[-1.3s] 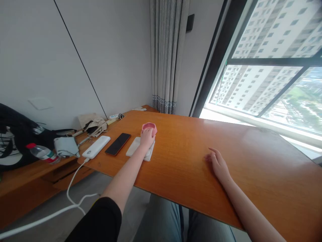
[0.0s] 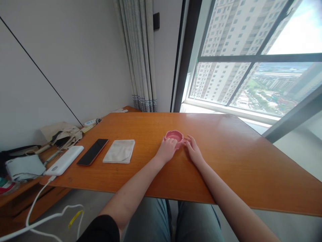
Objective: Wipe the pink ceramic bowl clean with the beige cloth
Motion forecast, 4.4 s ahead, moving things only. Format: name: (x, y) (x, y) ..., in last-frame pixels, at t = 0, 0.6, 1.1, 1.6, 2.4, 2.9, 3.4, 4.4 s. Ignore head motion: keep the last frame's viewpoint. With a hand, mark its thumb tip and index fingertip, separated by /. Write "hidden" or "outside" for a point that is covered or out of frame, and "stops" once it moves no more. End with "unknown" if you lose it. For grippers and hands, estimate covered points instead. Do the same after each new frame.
pink ceramic bowl: (174, 138) (176, 141) (177, 141) (179, 143) (179, 143) (179, 143) (175, 134) (173, 134)
beige cloth: (120, 151) (120, 151) (120, 151) (122, 151) (161, 132) (191, 123) (175, 141) (173, 142)
left hand: (178, 148)/(177, 147) (179, 151)/(178, 150) (177, 152)/(179, 142) (113, 147)/(114, 142) (155, 127)/(156, 126) (164, 130)/(164, 133) (168, 136)/(167, 132) (165, 137)/(159, 126)
right hand: (187, 141)/(186, 136) (183, 143)/(182, 136) (182, 143)/(182, 136) (187, 140)/(183, 136) (193, 133)/(185, 130) (191, 132)/(188, 129) (175, 146)/(174, 146) (173, 146)/(173, 149)

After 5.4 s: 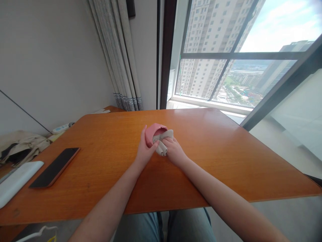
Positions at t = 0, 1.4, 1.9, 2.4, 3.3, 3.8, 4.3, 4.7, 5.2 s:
pink ceramic bowl: (154, 134) (157, 133) (156, 134) (155, 135) (151, 139) (149, 137) (155, 141) (152, 144) (162, 147)
beige cloth: (163, 141) (165, 139) (165, 139) (163, 140) (163, 141) (163, 136) (167, 140) (160, 138) (167, 136)
left hand: (157, 141)/(146, 127) (160, 142)/(144, 126) (159, 142)/(144, 125) (157, 139)/(143, 126) (149, 137)/(148, 128) (148, 134)/(145, 127) (150, 133)/(157, 130) (147, 133)/(151, 128) (156, 138)/(160, 133)
right hand: (160, 147)/(158, 147) (162, 144)/(161, 146) (162, 144)/(161, 145) (161, 144)/(160, 147) (163, 147)/(158, 140) (161, 147)/(159, 130) (164, 147)/(165, 130) (160, 148)/(157, 135) (168, 140)/(166, 129)

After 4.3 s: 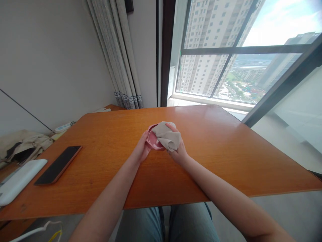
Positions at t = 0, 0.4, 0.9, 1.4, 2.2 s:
pink ceramic bowl: (155, 137) (152, 140) (162, 143) (159, 137) (164, 144)
beige cloth: (168, 136) (160, 135) (168, 133) stops
left hand: (150, 130)/(158, 127) (148, 130)/(151, 125) (156, 134)/(160, 130) (154, 133)/(160, 130) (157, 134)/(160, 131)
right hand: (164, 143)/(166, 127) (161, 145)/(158, 132) (168, 137)/(166, 126) (168, 136)/(169, 122) (170, 133)/(167, 124)

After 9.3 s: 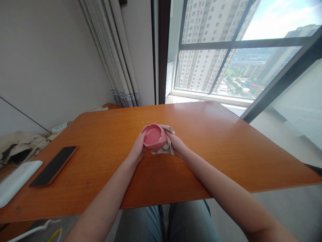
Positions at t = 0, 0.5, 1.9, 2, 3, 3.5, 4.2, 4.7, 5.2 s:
pink ceramic bowl: (154, 137) hidden hidden hidden (153, 136) (181, 125) (201, 125) (203, 126) (204, 127)
beige cloth: (167, 142) (170, 143) (167, 140) (164, 142) (161, 150) (161, 150) (161, 150) (161, 150) (160, 148)
right hand: (165, 129)/(159, 130) (165, 129)/(160, 133) (166, 131)/(159, 130) (164, 132)/(157, 131) (165, 131)/(165, 126) (188, 120)/(184, 119) (210, 121)/(206, 121) (211, 122)/(207, 123) (211, 119)/(215, 115)

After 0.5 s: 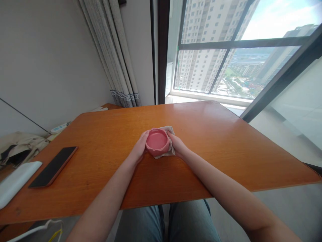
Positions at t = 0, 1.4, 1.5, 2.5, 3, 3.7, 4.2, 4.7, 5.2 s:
pink ceramic bowl: hidden hidden hidden (153, 136) (180, 125) (201, 125) (202, 126) stops
beige cloth: (170, 143) (167, 140) (164, 142) (161, 150) (161, 150) (161, 150) (161, 150) (160, 148) (148, 138)
right hand: (165, 129)/(160, 133) (166, 131)/(159, 130) (164, 132)/(157, 131) (165, 131)/(164, 126) (188, 119)/(183, 119) (209, 120)/(206, 121) (211, 122)/(207, 122) (211, 119)/(215, 115) (157, 147)/(156, 137)

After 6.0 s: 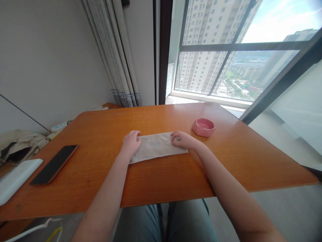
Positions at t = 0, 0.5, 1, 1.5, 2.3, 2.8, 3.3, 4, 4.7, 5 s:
beige cloth: (157, 146) (156, 145) (155, 145) (156, 144) (155, 139) (156, 137) (157, 138) (160, 139) (229, 154) (231, 154)
left hand: (140, 139)/(141, 135) (133, 137)/(135, 139) (133, 133)/(133, 130) (153, 143)/(151, 135) (138, 141)/(134, 130) (150, 136)/(150, 128) (161, 143)/(167, 139) (158, 139)/(159, 134) (155, 143)/(156, 138) (157, 142)/(158, 139)
right hand: (174, 142)/(172, 141) (180, 136)/(177, 132) (177, 133)/(175, 129) (159, 144)/(162, 134) (166, 138)/(168, 129) (166, 141)/(166, 129) (165, 142)/(169, 129) (160, 143)/(158, 135) (218, 150)/(222, 144) (196, 141)/(198, 135)

